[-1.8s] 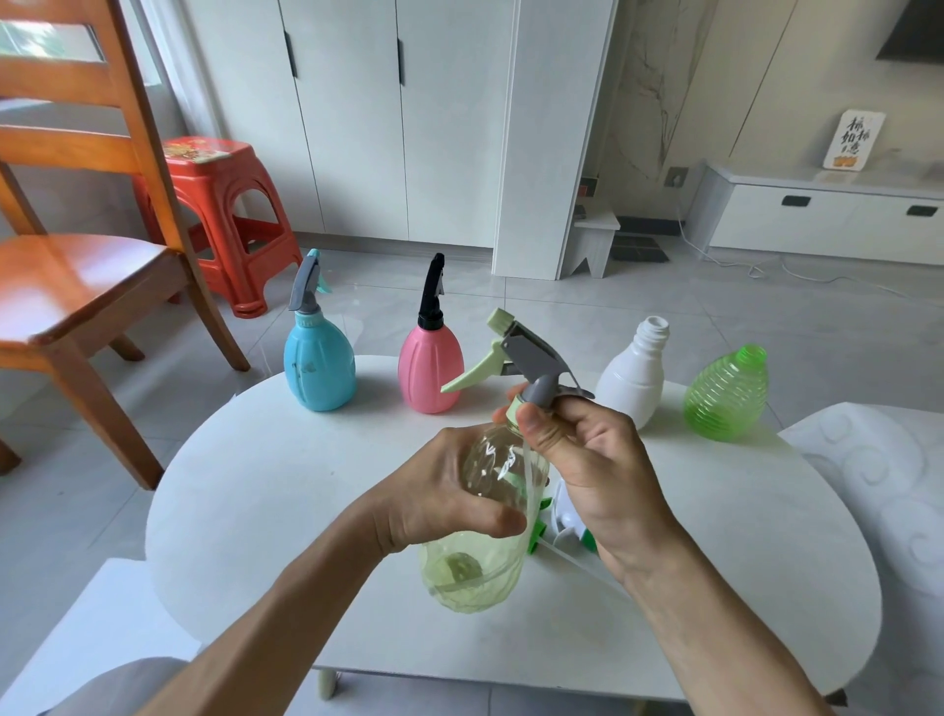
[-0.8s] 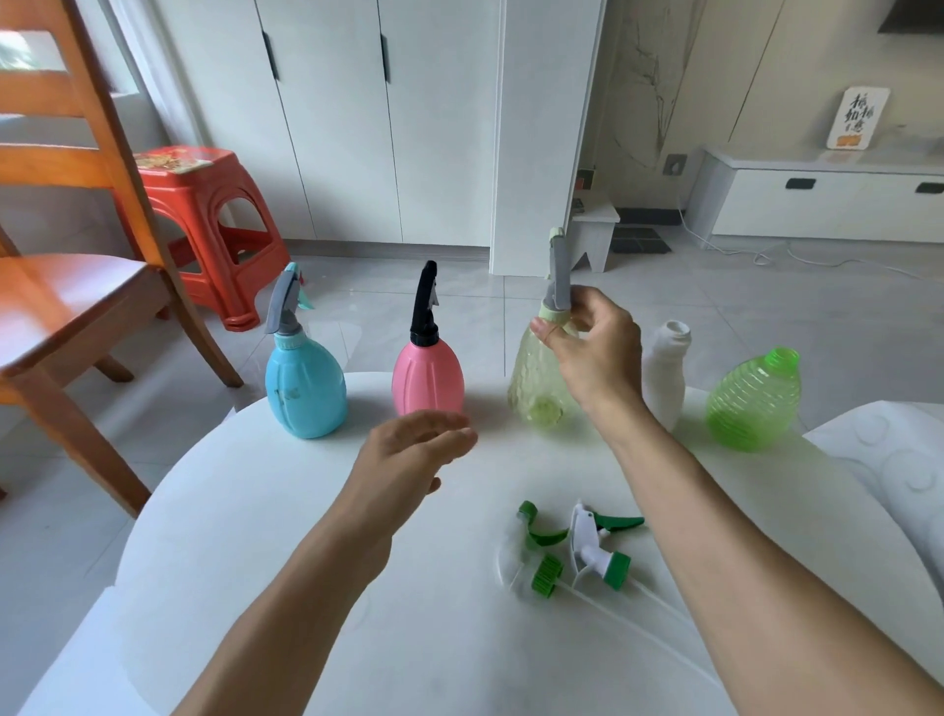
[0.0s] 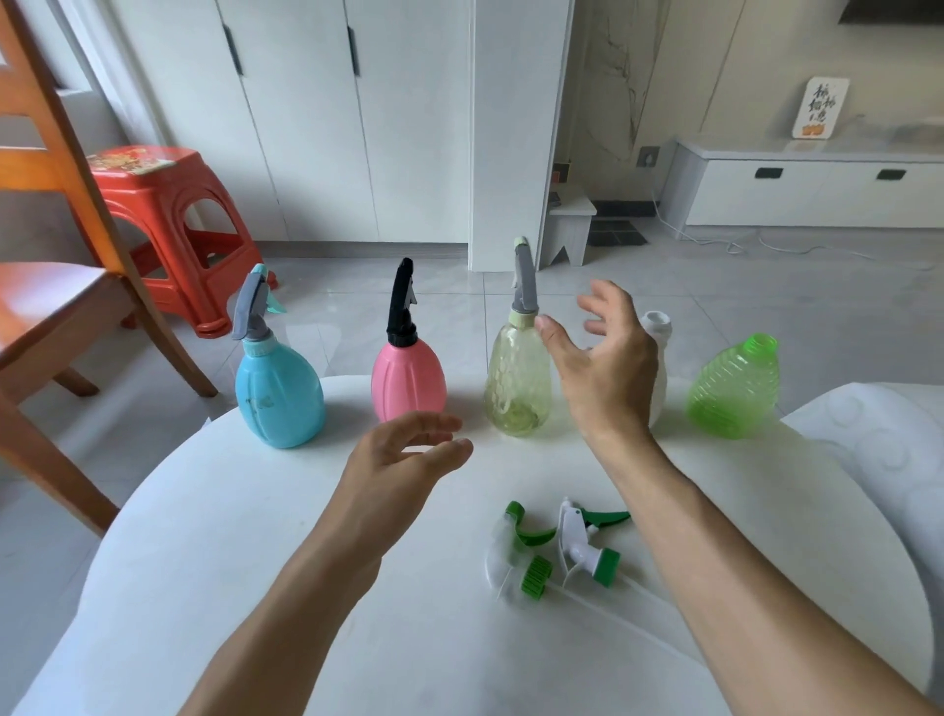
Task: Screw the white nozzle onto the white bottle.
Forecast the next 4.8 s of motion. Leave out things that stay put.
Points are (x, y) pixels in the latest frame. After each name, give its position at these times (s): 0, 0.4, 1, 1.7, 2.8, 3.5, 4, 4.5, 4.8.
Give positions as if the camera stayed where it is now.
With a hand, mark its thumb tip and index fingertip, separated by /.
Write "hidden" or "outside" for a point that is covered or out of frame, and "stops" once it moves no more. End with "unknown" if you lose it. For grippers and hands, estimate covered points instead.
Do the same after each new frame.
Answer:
white bottle: (656, 369) (656, 369) (589, 459) (495, 456) (483, 453) (502, 462) (521, 483) (532, 483) (527, 477)
translucent white spray nozzle with green collar: (509, 554) (509, 554) (509, 554) (507, 558) (775, 351) (610, 378) (610, 373) (625, 390) (620, 378)
left hand: (468, 442)/(470, 420) (480, 453)/(479, 432) (581, 555)/(525, 383) (498, 527)/(477, 420) (450, 521)/(451, 403) (484, 535)/(464, 409) (527, 562)/(497, 429) (545, 561)/(509, 428) (539, 549)/(501, 424)
right hand: (546, 316)/(590, 286) (619, 352)/(689, 314) (626, 400)/(625, 380) (529, 569)/(532, 544) (725, 366)/(725, 354) (582, 417)/(564, 385) (586, 419)/(555, 395) (567, 416)/(574, 414) (582, 386)/(572, 408)

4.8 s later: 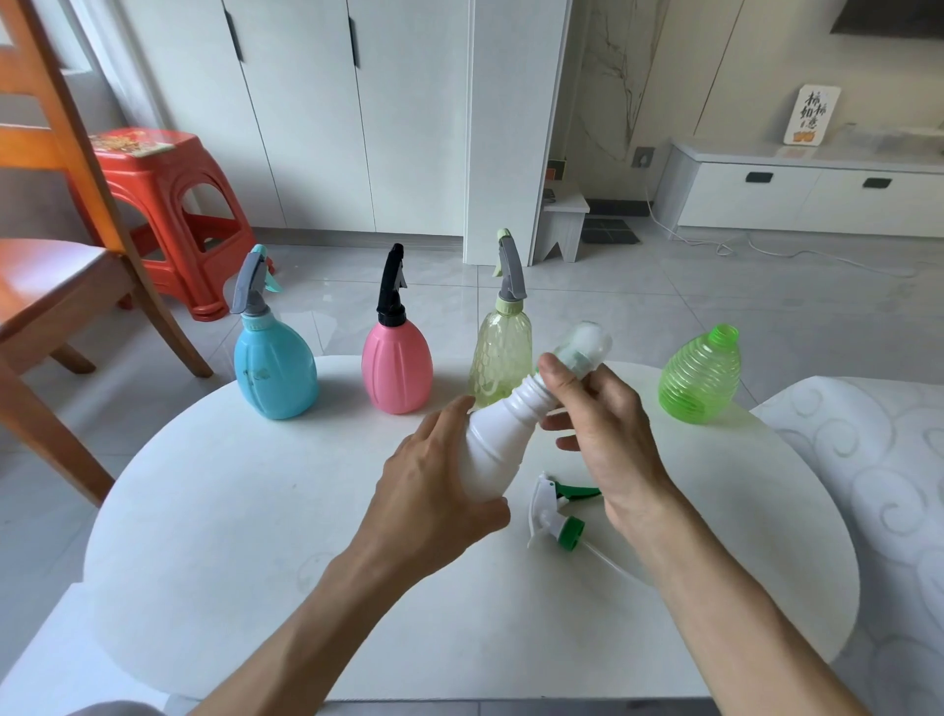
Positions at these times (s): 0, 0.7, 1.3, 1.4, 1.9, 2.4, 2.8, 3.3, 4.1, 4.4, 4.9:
white bottle: (497, 441) (500, 436) (510, 488) (510, 488) (509, 474) (501, 464) (504, 450) (511, 447) (499, 438) (492, 431) (490, 424)
translucent white spray nozzle with green collar: (580, 353) (586, 352) (581, 328) (582, 331) (587, 337) (575, 327) (569, 322) (598, 349) (580, 334) (578, 329) (582, 327)
left hand: (507, 507)/(478, 396) (494, 503)/(482, 402) (521, 533)/(541, 460) (520, 533)/(540, 459) (527, 534)/(534, 438) (519, 519)/(521, 423) (517, 512)/(517, 416) (519, 521)/(515, 417) (510, 509)/(501, 404) (504, 496)/(494, 400) (490, 479)/(466, 377)
right hand: (547, 360)/(541, 382) (561, 350)/(526, 379) (584, 348)/(527, 341) (583, 352)/(530, 344) (537, 378)/(536, 370) (546, 372)/(538, 365) (563, 356)/(529, 352) (544, 376)/(542, 372) (552, 362)/(531, 363) (558, 361)/(539, 352) (560, 355)/(531, 338)

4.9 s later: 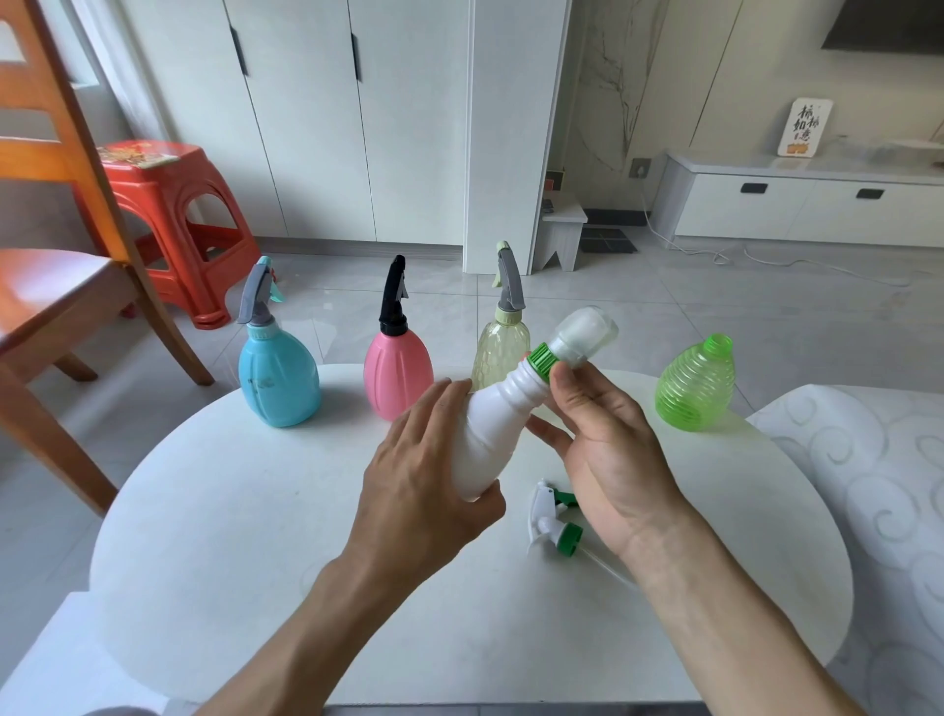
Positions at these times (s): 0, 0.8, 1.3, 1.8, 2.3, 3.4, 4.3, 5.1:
white bottle: (490, 431) (509, 429) (505, 421) (522, 436) (520, 434) (588, 378) (603, 384) (589, 377)
translucent white spray nozzle with green collar: (578, 338) (607, 330) (630, 308) (639, 314) (630, 344) (620, 287) (628, 298) (620, 290)
left hand: (490, 485)/(467, 385) (533, 515)/(494, 381) (509, 498)/(458, 352) (536, 517)/(469, 370) (524, 501)/(474, 376) (512, 525)/(519, 464) (520, 537)/(531, 478) (514, 536)/(523, 482)
right hand: (557, 365)/(529, 348) (588, 348)/(552, 337) (609, 342)/(563, 328) (597, 349)/(570, 351) (551, 381)/(555, 377) (585, 337)/(611, 332) (588, 368)/(621, 335) (565, 371)/(605, 354)

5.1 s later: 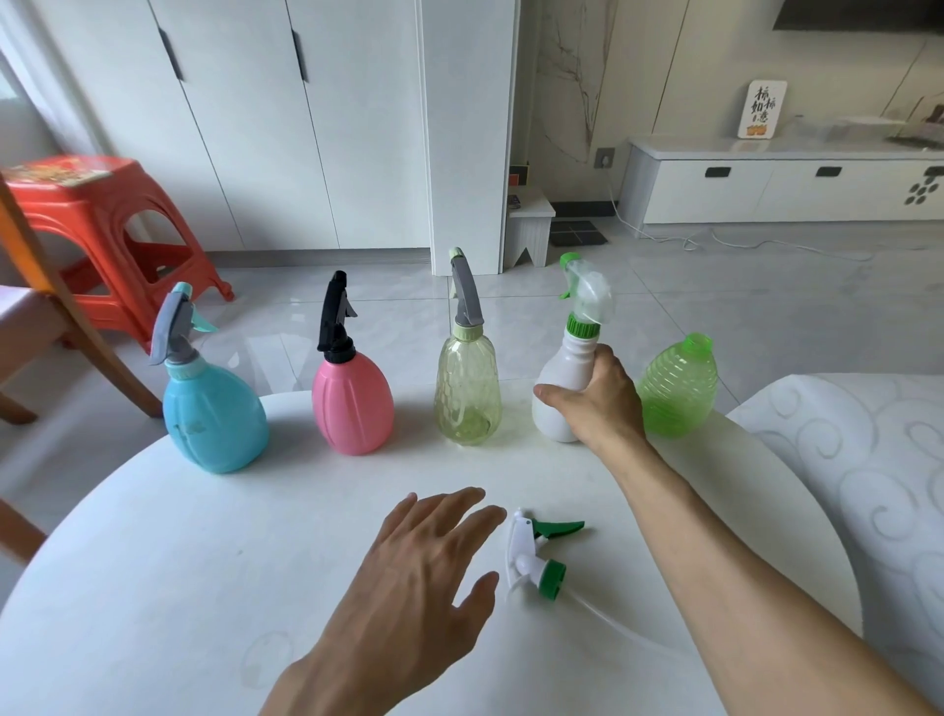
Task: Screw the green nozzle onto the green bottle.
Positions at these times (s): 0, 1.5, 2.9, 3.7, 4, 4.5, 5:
white bottle: (561, 393) (592, 397) stops
green ribbed bottle: (677, 387) (716, 378) (443, 495) (476, 507) (487, 515) (481, 511) (465, 511)
white spray nozzle with dark green trigger: (529, 552) (529, 552) (530, 546) (783, 341) (713, 350) (683, 351) (557, 368)
left hand: (486, 588)/(493, 522) (490, 577)/(497, 506) (463, 566)/(420, 431) (491, 583)/(457, 438) (498, 587)/(467, 440) (494, 585)/(464, 436) (502, 590)/(456, 431)
right hand: (535, 385)/(578, 362) (747, 327)/(812, 303) (530, 558)/(553, 551) (768, 343)/(740, 336) (706, 354)/(684, 350) (664, 366)/(640, 358) (564, 404)/(523, 392)

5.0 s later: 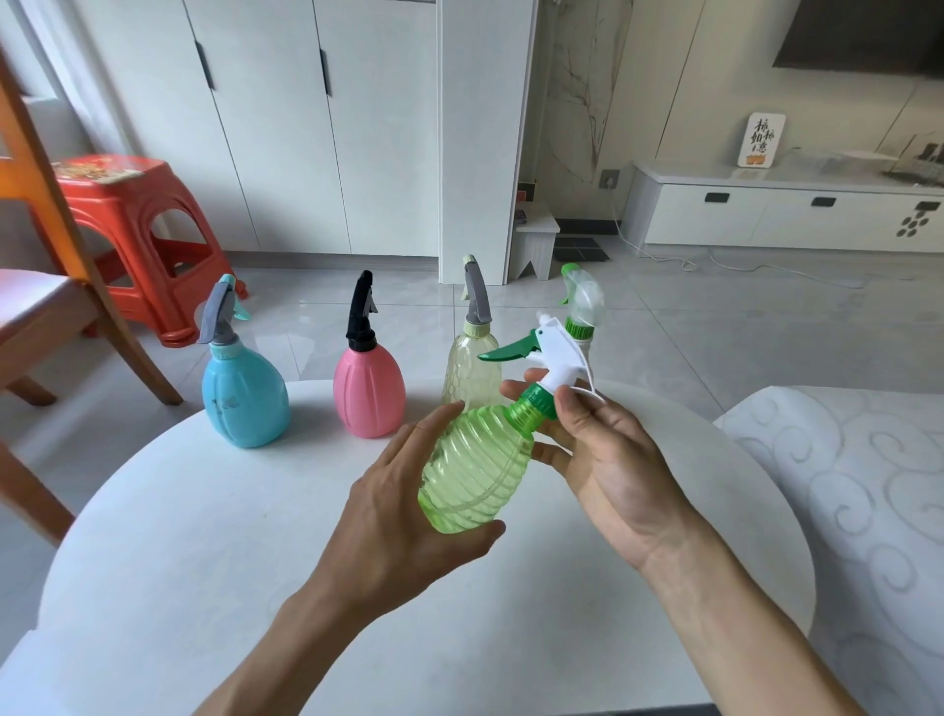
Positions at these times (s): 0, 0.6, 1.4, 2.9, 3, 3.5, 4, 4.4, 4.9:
white spray nozzle with dark green trigger: (555, 359) (555, 362) (560, 375) (543, 360) (563, 364) (553, 356) (540, 350) (554, 388) (551, 382)
left hand: (502, 538)/(468, 406) (514, 546)/(481, 424) (517, 540)/(481, 421) (494, 519)/(455, 403) (500, 528)/(467, 411) (500, 527)/(465, 409) (504, 533)/(466, 414) (505, 534)/(470, 414) (496, 528)/(461, 410)
right hand: (560, 386)/(526, 376) (550, 387)/(523, 383) (533, 387)/(504, 396) (524, 386)/(503, 382) (537, 374)/(507, 381) (541, 387)/(519, 371) (536, 393)/(518, 378) (520, 401)/(549, 382) (529, 388)/(547, 351)

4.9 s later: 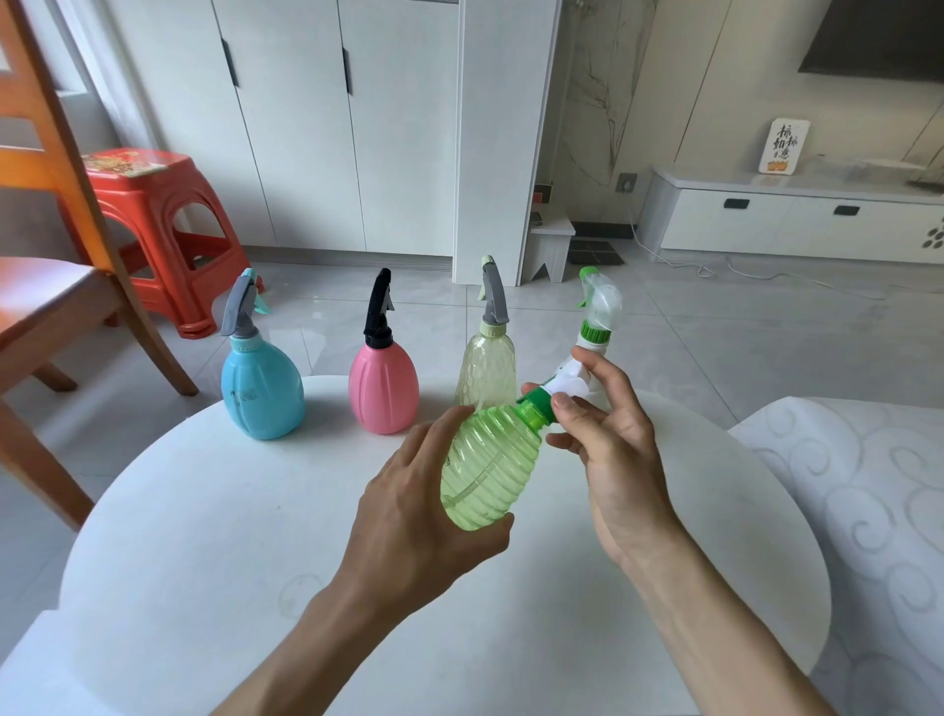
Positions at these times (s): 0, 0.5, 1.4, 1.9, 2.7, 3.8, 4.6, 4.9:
green ribbed bottle: (490, 464) (499, 466) (473, 480) (490, 464) (503, 473) (489, 458) (489, 458) (495, 484)
white spray nozzle with dark green trigger: (568, 385) (571, 394) (547, 380) (567, 394) (576, 399) (562, 375) (566, 351) (575, 339)
left hand: (508, 529)/(476, 410) (489, 524)/(470, 415) (490, 546)/(473, 423) (501, 529)/(475, 408) (516, 536)/(490, 419) (514, 516)/(474, 405) (520, 510)/(501, 416) (484, 480)/(529, 468)
right hand: (546, 390)/(564, 354) (539, 393)/(581, 368) (544, 429)/(551, 402) (544, 407)/(576, 393) (535, 387)/(530, 402) (541, 397)/(517, 393) (539, 389)/(498, 386) (557, 374)/(514, 362)

